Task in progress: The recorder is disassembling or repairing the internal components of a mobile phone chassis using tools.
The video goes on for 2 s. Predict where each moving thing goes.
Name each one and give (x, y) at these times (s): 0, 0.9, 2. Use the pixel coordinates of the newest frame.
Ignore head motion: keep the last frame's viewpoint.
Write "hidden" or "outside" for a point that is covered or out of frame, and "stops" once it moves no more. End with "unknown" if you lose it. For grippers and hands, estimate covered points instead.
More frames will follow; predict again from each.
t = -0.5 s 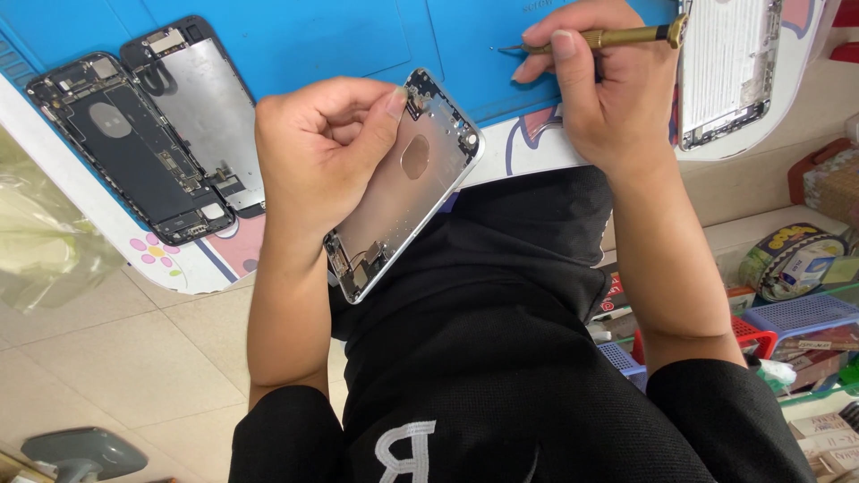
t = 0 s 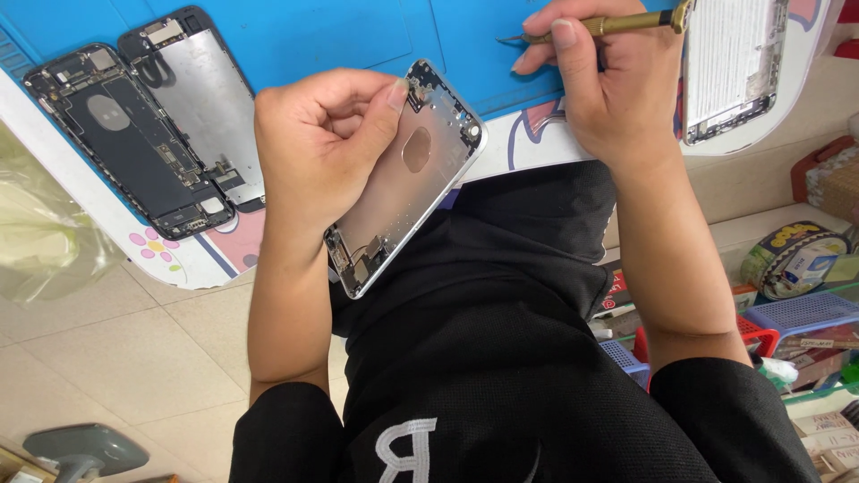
gold-handled craft knife: (600, 26) (592, 12) (581, 21)

